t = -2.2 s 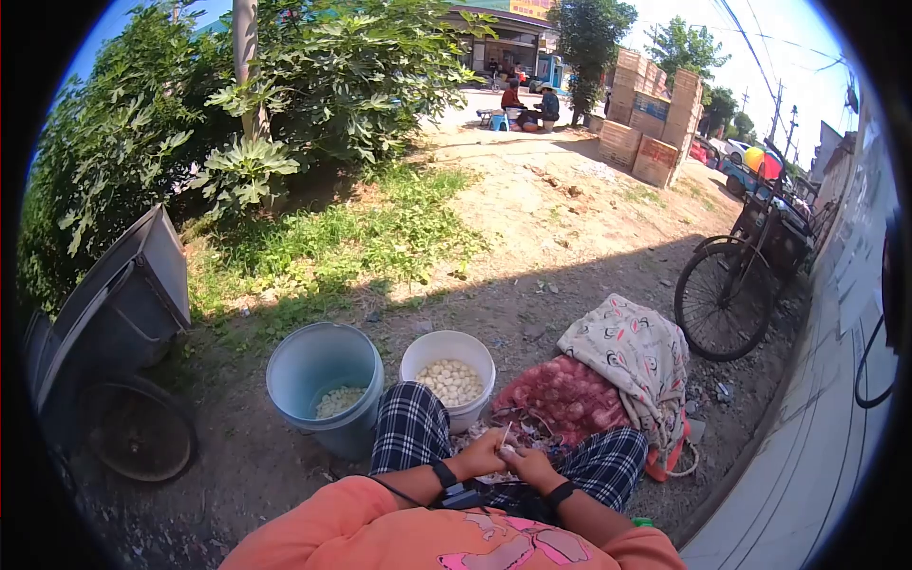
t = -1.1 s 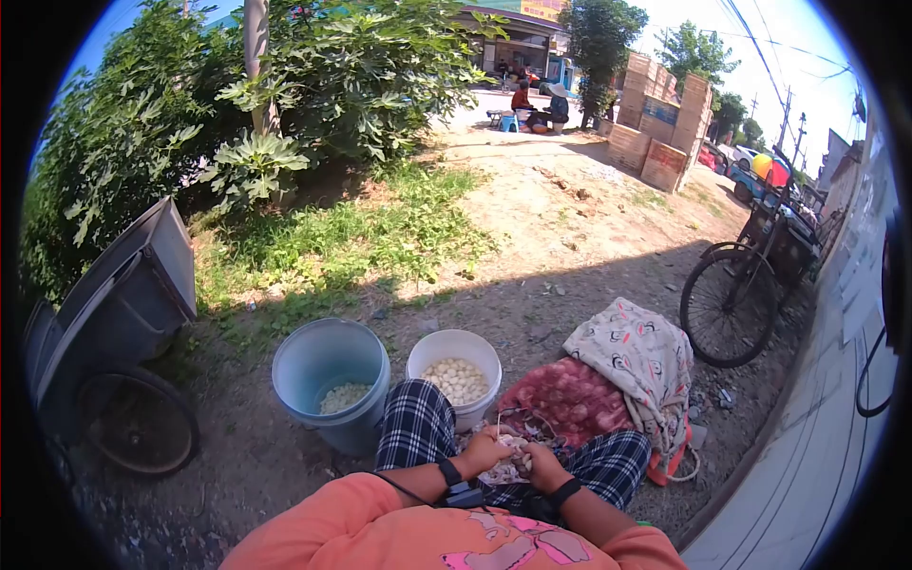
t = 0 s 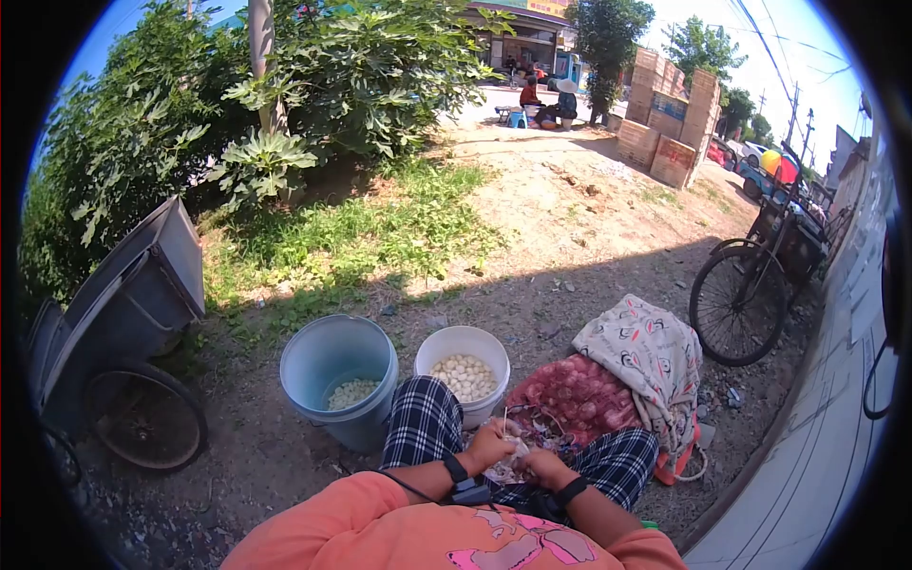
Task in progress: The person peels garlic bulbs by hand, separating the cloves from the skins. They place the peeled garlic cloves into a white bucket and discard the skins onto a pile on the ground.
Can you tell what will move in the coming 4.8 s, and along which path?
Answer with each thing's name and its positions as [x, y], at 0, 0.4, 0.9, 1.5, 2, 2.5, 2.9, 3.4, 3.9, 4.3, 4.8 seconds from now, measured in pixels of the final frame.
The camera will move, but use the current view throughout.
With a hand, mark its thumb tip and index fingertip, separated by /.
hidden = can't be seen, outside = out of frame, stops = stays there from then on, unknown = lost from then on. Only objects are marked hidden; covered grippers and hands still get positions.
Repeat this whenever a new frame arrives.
left hand: [514, 445]/[516, 436] [512, 438]/[516, 428] [525, 449]/[522, 454] [523, 450]/[518, 449] [520, 450]/[519, 445] [522, 448]/[526, 442] [523, 447]/[523, 441] [523, 449]/[517, 447] [522, 450]/[516, 447] [523, 450]/[519, 446] [526, 447]/[529, 439]
right hand: [517, 465]/[515, 464] [527, 446]/[519, 458] [530, 440]/[521, 459] [526, 448]/[521, 451] [526, 450]/[523, 450] [530, 444]/[527, 447] [531, 444]/[528, 447] [531, 445]/[526, 449] [531, 446]/[526, 451] [530, 446]/[526, 449] [532, 446]/[523, 441]

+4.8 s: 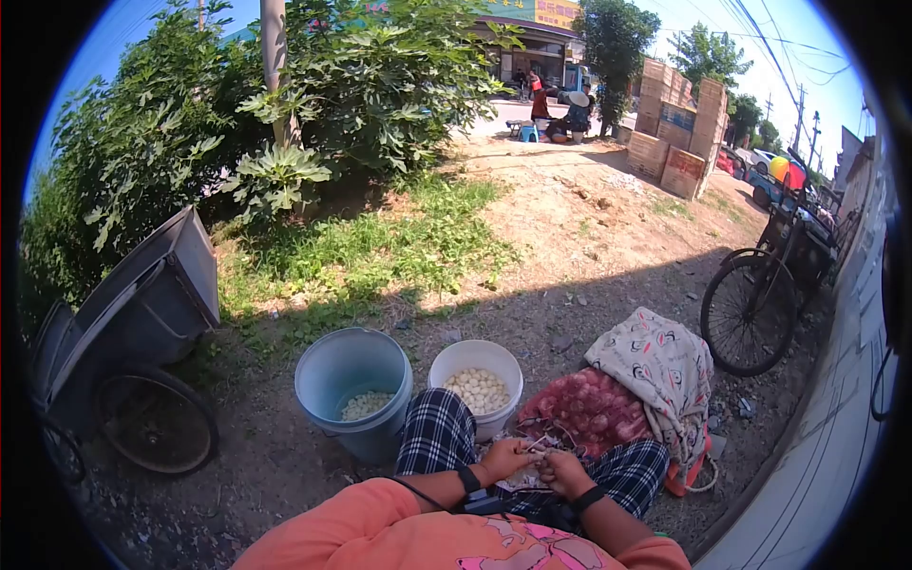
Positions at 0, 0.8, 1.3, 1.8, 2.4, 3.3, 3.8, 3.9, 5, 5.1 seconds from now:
left hand: [538, 458]/[541, 450] [536, 454]/[528, 451] [536, 456]/[534, 463] [535, 462]/[539, 463] [531, 463]/[538, 454] [527, 443]/[534, 443] [528, 443]/[538, 437] [531, 446]/[537, 441] [535, 455]/[542, 449] [535, 455]/[543, 448]

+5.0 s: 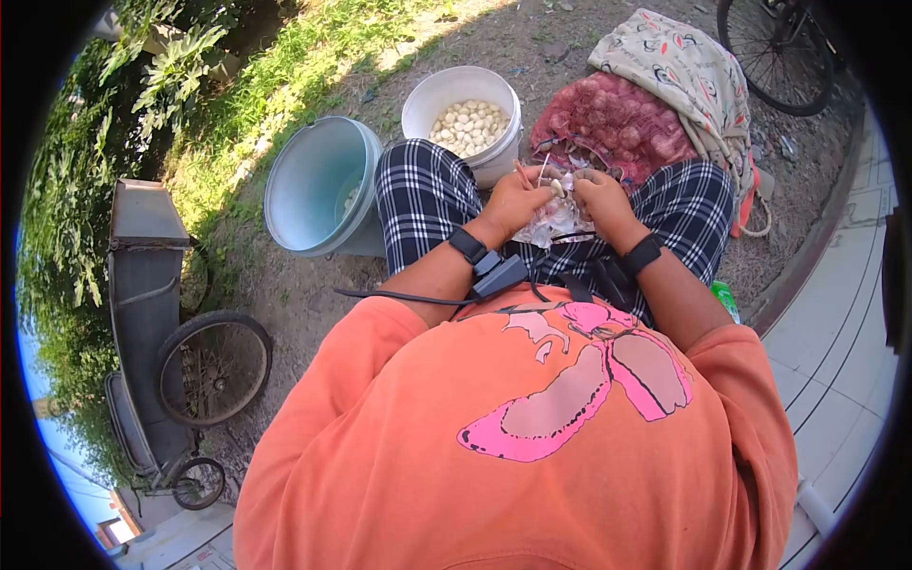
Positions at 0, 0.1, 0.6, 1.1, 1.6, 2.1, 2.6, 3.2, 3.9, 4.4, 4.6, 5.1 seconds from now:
small pink-handled knife: [523, 175] [523, 174] [516, 171] [513, 177] [510, 184] [507, 191] hidden hidden hidden hidden hidden hidden
left hand: [556, 193]/[564, 183] [556, 193]/[565, 181] [557, 196]/[562, 179] [557, 207]/[552, 177] [563, 209]/[562, 187] [554, 209]/[553, 183] [544, 195]/[547, 173] [557, 195]/[563, 189] [552, 203]/[552, 188] [554, 206]/[553, 193] [558, 209]/[556, 197] [551, 188]/[558, 190]
right hand: [575, 185]/[571, 192] [577, 181]/[573, 188] [591, 167]/[588, 179] [581, 173]/[579, 171] [551, 196]/[551, 199] [554, 197]/[556, 197] [574, 183]/[574, 199] [567, 188]/[569, 200] [559, 197]/[559, 203] [562, 203]/[561, 210] [563, 202]/[563, 209] [566, 191]/[563, 193]

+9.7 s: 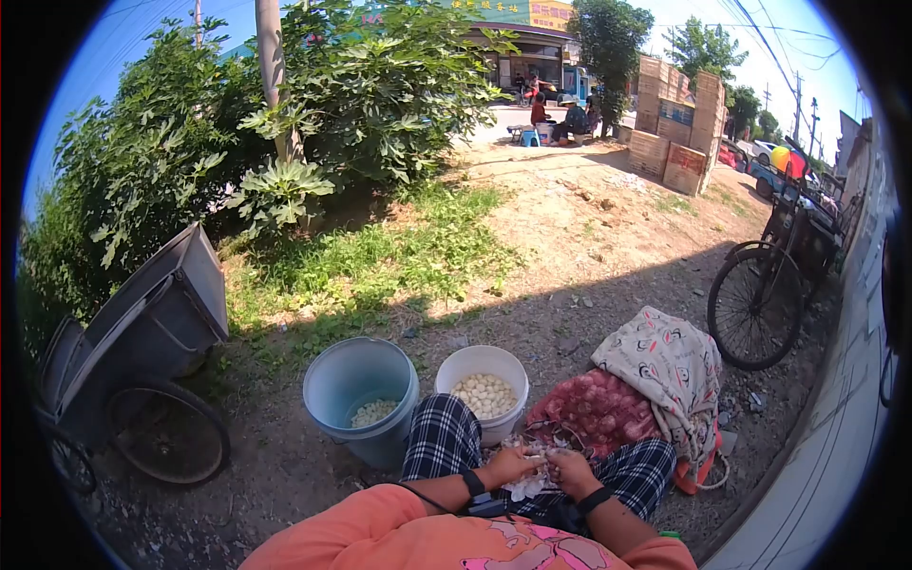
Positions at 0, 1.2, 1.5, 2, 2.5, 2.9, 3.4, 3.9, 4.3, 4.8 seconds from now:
small pink-handled knife: hidden [516, 441] [512, 432] [521, 438] [524, 446] [525, 448] [499, 435] [508, 458] [518, 464] hidden
handful of peeled garlic cloves: hidden hidden [567, 452] [561, 456] [570, 451] [565, 456] [558, 462] [556, 434] hidden hidden
left hand: [540, 459]/[542, 458] [531, 452]/[536, 451] [531, 447]/[543, 445] [538, 452]/[541, 452] [543, 460]/[548, 448] [541, 461]/[545, 444] [527, 443]/[529, 428] [514, 467]/[513, 461] [500, 472]/[504, 469] [505, 463]/[507, 458]
right hand: [550, 456]/[549, 457] [562, 448]/[562, 443] [550, 455]/[554, 446] [547, 456]/[548, 452] [558, 449]/[560, 450] [557, 448]/[554, 454] [562, 441]/[547, 451] [555, 417]/[543, 420] [521, 380]/[520, 391] [605, 373]/[588, 361]

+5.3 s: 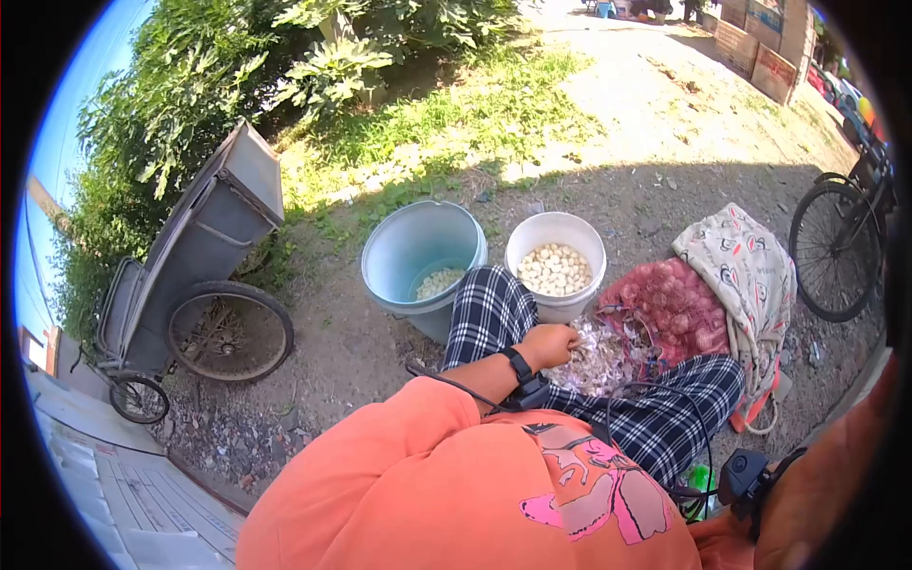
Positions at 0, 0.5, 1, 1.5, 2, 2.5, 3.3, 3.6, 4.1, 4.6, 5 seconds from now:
small pink-handled knife: hidden hidden hidden hidden hidden hidden hidden [592, 319] [607, 308] [597, 302] [597, 301]
garlic bulb: hidden hidden hidden hidden [597, 337] [610, 341] [612, 338] [614, 329] [619, 322] [614, 299] [616, 309]
left hand: [568, 353]/[566, 348] [563, 360]/[562, 355] [563, 358]/[564, 353] [572, 355]/[573, 348] [597, 352]/[595, 330] [610, 359]/[614, 336] [616, 351]/[627, 330] [624, 348]/[626, 326] [625, 343]/[636, 313] [613, 311]/[614, 295] [621, 319]/[619, 304]

